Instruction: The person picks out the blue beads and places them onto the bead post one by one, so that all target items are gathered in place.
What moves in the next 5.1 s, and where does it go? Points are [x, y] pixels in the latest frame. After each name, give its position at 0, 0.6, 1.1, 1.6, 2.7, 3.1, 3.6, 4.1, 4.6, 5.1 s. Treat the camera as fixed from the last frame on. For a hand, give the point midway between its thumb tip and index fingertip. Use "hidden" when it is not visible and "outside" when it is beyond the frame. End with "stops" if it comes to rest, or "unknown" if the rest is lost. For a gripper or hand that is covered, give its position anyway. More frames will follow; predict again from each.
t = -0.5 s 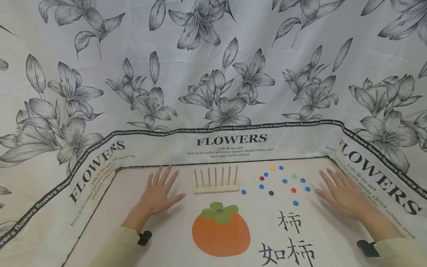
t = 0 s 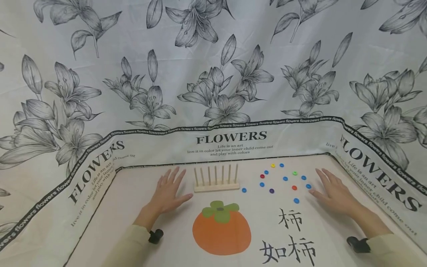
blue bead: [308, 186] [308, 186] [308, 186] [308, 186] [289, 179] [277, 178] [258, 177] [241, 178] [227, 178] [213, 176]
left hand: [195, 181] [201, 181] [205, 183] stops
right hand: [319, 177] [319, 181] [315, 184] [313, 186] [295, 181] [282, 179] [263, 178] [245, 179] [231, 180] [218, 177]

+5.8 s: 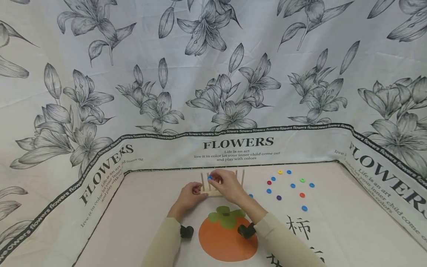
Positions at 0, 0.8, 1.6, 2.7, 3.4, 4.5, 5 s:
blue bead: [211, 177] [202, 172] [202, 172] [204, 190] stops
right hand: [215, 178] [207, 172] [207, 172] [212, 177] [243, 184] [304, 176] [318, 176]

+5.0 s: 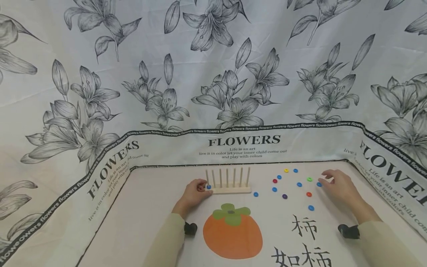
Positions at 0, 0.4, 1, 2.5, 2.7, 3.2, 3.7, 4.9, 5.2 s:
blue bead: [319, 185] [319, 185] [319, 184] [289, 178] [281, 178] [267, 175] [252, 174] [223, 172] [218, 172]
right hand: [326, 176] [326, 179] [325, 184] [294, 179] [286, 179] [272, 177] [258, 175] [228, 173] [222, 172]

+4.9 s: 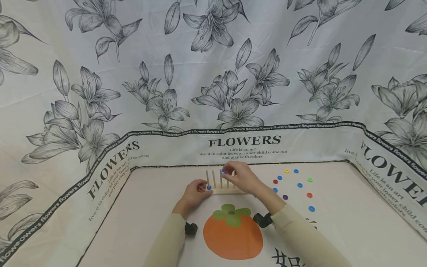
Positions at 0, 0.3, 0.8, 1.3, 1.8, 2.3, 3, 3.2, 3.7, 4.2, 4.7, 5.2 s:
blue bead: [223, 172] [218, 172] [209, 170] [207, 170] [207, 171] [209, 186] stops
right hand: [228, 173] [222, 173] [213, 170] [212, 171] [213, 172] [225, 171] [263, 176] [275, 175] [298, 170] [303, 171] [301, 173] [299, 175]

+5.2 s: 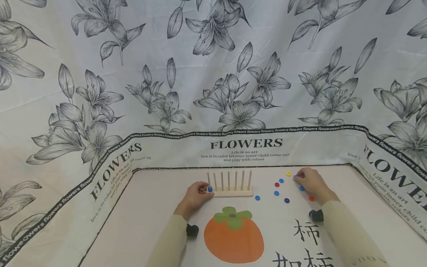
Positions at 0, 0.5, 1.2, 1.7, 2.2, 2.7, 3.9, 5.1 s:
blue bead: [295, 177] [289, 176] [272, 176] [254, 177] [235, 175] [221, 173] [208, 173] [209, 187]
right hand: [301, 178] [293, 176] [278, 177] [260, 178] [241, 176] [227, 174] [214, 173] [222, 172]

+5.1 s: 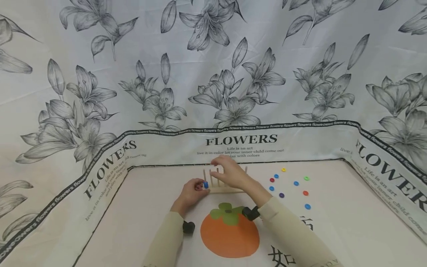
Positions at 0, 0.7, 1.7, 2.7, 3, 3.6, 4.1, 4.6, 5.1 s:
blue bead: [296, 183] [296, 183] [296, 183] [296, 184] [295, 180] [280, 176] [262, 176] [246, 175] [231, 174]
right hand: [217, 168] [260, 175] [304, 181] [301, 183] [300, 181] [286, 177] [268, 177] [251, 176] [236, 175]

